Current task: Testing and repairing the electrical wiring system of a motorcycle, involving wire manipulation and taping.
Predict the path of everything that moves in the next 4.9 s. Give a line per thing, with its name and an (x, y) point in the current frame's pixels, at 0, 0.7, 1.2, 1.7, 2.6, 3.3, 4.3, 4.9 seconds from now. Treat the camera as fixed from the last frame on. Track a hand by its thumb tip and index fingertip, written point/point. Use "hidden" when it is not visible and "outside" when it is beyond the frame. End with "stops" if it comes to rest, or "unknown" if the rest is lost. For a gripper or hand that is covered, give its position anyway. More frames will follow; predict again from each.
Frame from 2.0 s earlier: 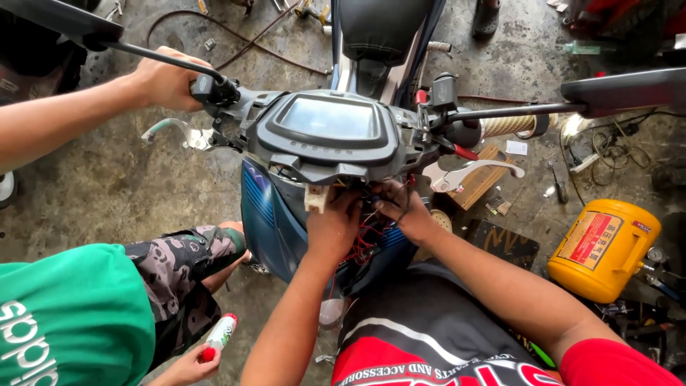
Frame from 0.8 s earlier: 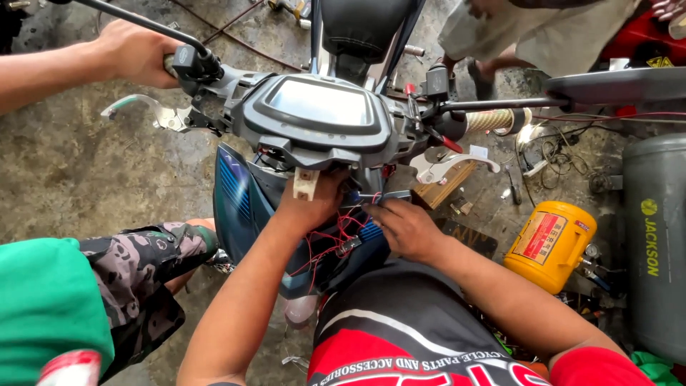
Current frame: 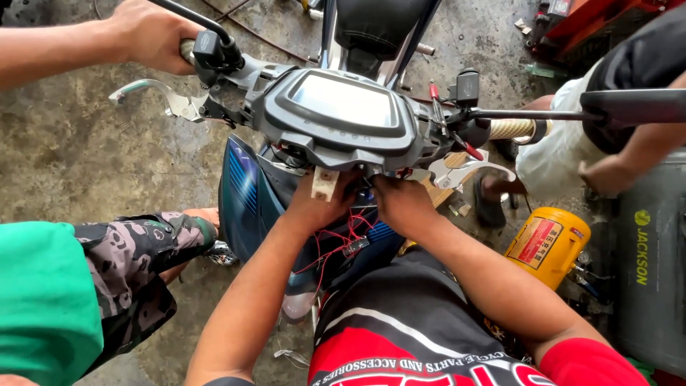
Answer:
left hand: (357, 190)/(362, 172) (349, 190)/(353, 178) (358, 181)/(356, 175) (351, 189)/(353, 183) (360, 183)/(364, 179) (360, 180)/(373, 176) (360, 174)/(380, 169) (364, 181)/(363, 171)
right hand: (376, 192)/(375, 186) (366, 187)/(364, 184) (369, 185)/(362, 180) (365, 189)/(362, 183) (367, 182)/(377, 191) (375, 181)/(383, 194) (373, 179)/(385, 192) (370, 187)/(372, 182)

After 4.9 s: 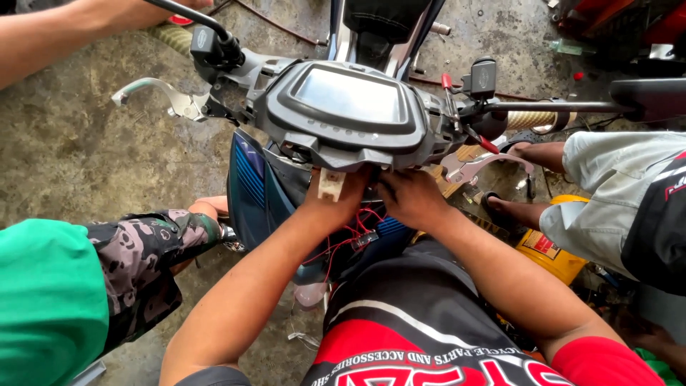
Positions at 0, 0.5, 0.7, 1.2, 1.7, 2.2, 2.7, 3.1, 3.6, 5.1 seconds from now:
right hand: (377, 184)/(379, 178) (376, 180)/(385, 189) (380, 183)/(391, 191) (378, 180)/(374, 179) (379, 181)/(385, 191) (377, 180)/(392, 183) (378, 181)/(394, 188) (379, 180)/(393, 192) (381, 186)/(382, 179) (378, 184)/(391, 185)

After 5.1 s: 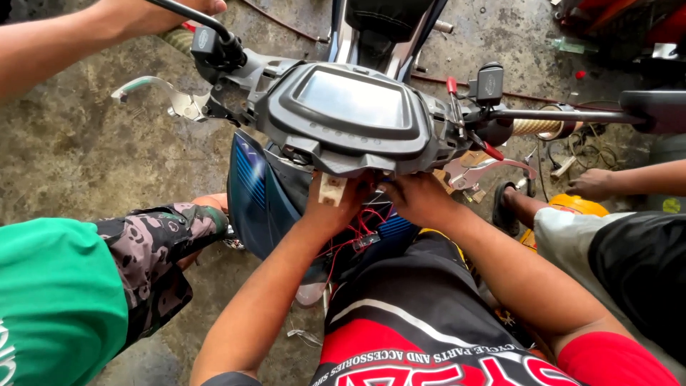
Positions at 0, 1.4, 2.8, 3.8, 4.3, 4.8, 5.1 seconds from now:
bundle of red and black wires: (364, 222) (365, 223) (366, 222) (366, 221) (365, 224) (362, 225) (378, 220)
left hand: (370, 177)/(373, 173) (371, 177)/(377, 168) (375, 181)/(381, 178) (374, 184)/(375, 177) (373, 182)/(376, 178) (378, 185)/(382, 177) (372, 207)/(373, 191)
right hand: (381, 185)/(394, 186) (384, 181)/(394, 181) (387, 181)/(398, 184) (382, 177)/(395, 196) (386, 179)/(398, 188) (382, 189)/(377, 182) (382, 195)/(382, 179)

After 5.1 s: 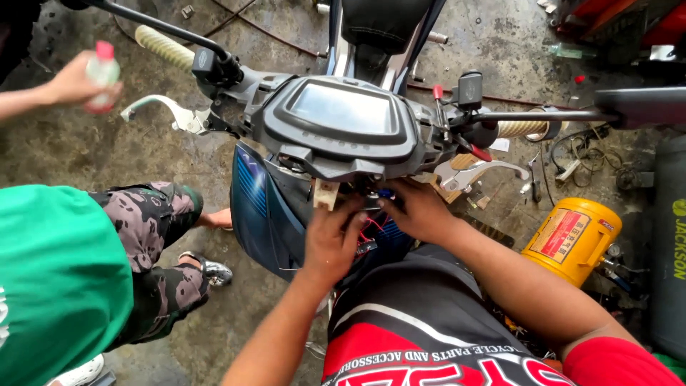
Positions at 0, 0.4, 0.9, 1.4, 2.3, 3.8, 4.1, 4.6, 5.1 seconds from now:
roll of black electrical tape: (551, 127) (551, 127) (551, 127) (551, 127) (563, 120) (685, 215) (668, 215) (639, 205) (669, 187)
bundle of red and black wires: (371, 223) (378, 220) (369, 222) (378, 220) (398, 221) (402, 228) stops
left hand: (367, 212)/(366, 196) (368, 202)/(372, 190) (377, 186)/(364, 173) (375, 218)/(363, 207) (415, 237)/(404, 225) (638, 216)/(626, 198) (625, 214)/(613, 197) (592, 203)/(586, 188) (639, 216)/(640, 203)
right hand: (378, 201)/(378, 186) (377, 190)/(372, 180) (377, 216)/(371, 193) (482, 244)/(465, 227) (565, 136)/(564, 76) outside outside/(685, 201) outside/(631, 166) outside

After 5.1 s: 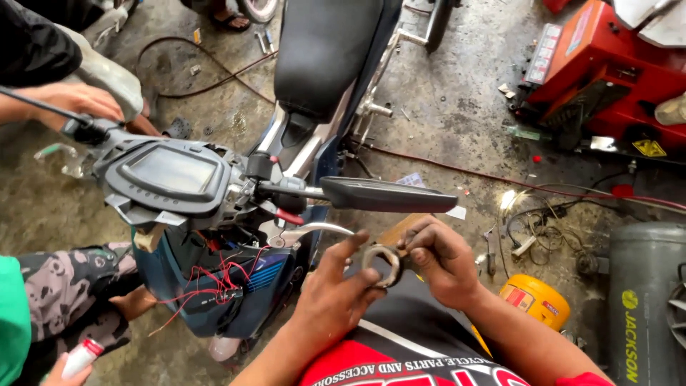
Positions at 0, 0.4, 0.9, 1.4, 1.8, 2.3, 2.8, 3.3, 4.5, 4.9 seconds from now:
roll of black electrical tape: (381, 266) (391, 312) outside (419, 269) (376, 224) (350, 197) stops
strip of black tape: hidden (467, 335) (537, 305) (615, 273) (637, 216) (470, 260) (257, 302) (222, 250) (221, 241) (227, 238)
bundle of red and black wires: (225, 277) (225, 277) (225, 277) (225, 277) (225, 277) (225, 277) (206, 273) (188, 270) (178, 269) (184, 269)
left hand: (383, 290)/(374, 278) (409, 325)/(418, 301) outside (572, 269)/(558, 258) (427, 215)/(463, 200) (406, 263)/(416, 223) (205, 247)/(214, 233) (200, 226)/(208, 225) (213, 220)/(214, 217) (213, 212)/(212, 216)
right hand: (414, 249)/(412, 254) (535, 346)/(523, 340) (575, 382)/outside (619, 234)/(567, 214) (634, 191)/(607, 186) (451, 258)/(452, 236) (238, 301)/(246, 298) (209, 250)/(214, 245) (215, 230)/(211, 229) (220, 230)/(223, 229)

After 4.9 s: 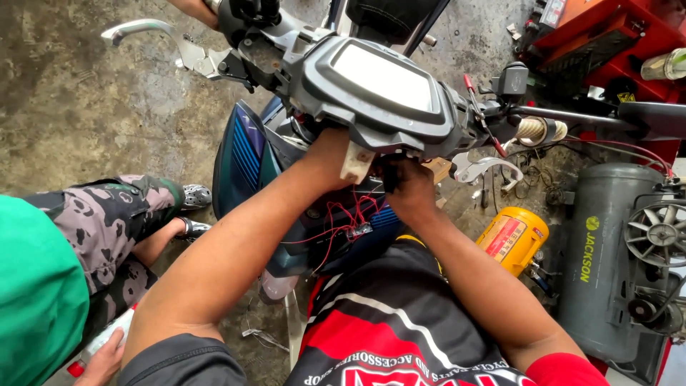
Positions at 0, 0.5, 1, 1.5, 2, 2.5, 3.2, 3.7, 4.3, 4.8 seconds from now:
left hand: (393, 146)/(373, 151) (387, 167)/(391, 162) (379, 166)/(360, 163) (378, 165)/(366, 163) (378, 164)/(372, 162) (374, 167)/(369, 161) (373, 164)/(372, 150) (382, 158)/(376, 151) (378, 148)/(376, 140) (382, 137)/(381, 127)
right hand: (378, 167)/(386, 166) (393, 162)/(390, 176) (387, 171)/(392, 163) (386, 191)/(398, 175) (379, 182)/(380, 175) (380, 176)/(379, 178) (380, 185)/(377, 190) (376, 177)/(385, 168) (381, 179)/(384, 174) (370, 176)/(374, 179)

